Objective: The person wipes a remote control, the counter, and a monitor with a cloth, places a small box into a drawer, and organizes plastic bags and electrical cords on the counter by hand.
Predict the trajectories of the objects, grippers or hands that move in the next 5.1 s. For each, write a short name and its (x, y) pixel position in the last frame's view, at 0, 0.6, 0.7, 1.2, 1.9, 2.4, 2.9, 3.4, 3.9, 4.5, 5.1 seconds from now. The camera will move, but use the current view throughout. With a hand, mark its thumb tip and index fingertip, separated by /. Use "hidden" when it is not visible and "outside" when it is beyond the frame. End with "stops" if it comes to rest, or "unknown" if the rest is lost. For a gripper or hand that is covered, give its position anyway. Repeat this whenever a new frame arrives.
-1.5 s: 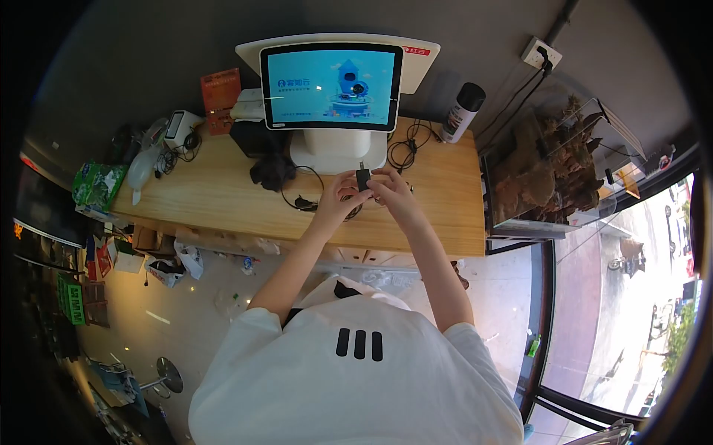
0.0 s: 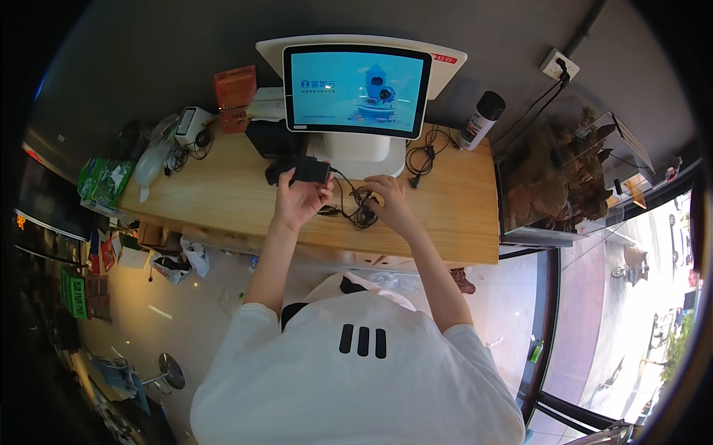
black power adapter with cord: (329, 178) (344, 177) (350, 180) (365, 190) (367, 188) (367, 179) (367, 193) (362, 182) (369, 193) stops
left hand: (292, 166)/(326, 163) (323, 191)/(317, 163) (339, 198)/(332, 168) (363, 210)/(359, 177) (331, 186)/(332, 174) (327, 185)/(320, 185) (351, 193)/(347, 188) (332, 181)/(327, 180) (348, 193)/(340, 192) (339, 187)/(336, 191) (353, 196)/(352, 192)
right hand: (368, 202)/(364, 186) (371, 175)/(374, 179) (369, 174)/(369, 180) (362, 193)/(367, 184) (386, 194)/(387, 176) (431, 191)/(437, 176) (384, 193)/(380, 176) (384, 183)/(382, 179) (389, 187)/(387, 182) (399, 179)/(394, 179) (385, 184)/(386, 172)

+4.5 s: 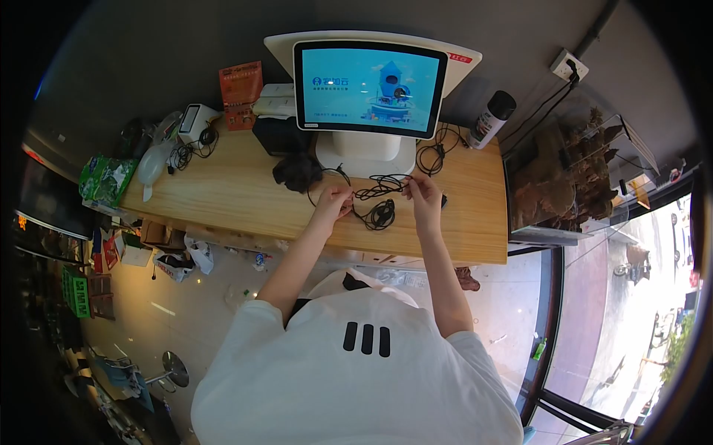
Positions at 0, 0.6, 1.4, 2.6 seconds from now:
left hand: (350, 186)/(346, 190) (365, 196)/(363, 191) (357, 192)/(353, 190) (353, 185)/(357, 182)
right hand: (411, 179)/(406, 179) (398, 185)/(400, 173) (412, 174)/(408, 174) (395, 183)/(404, 175)

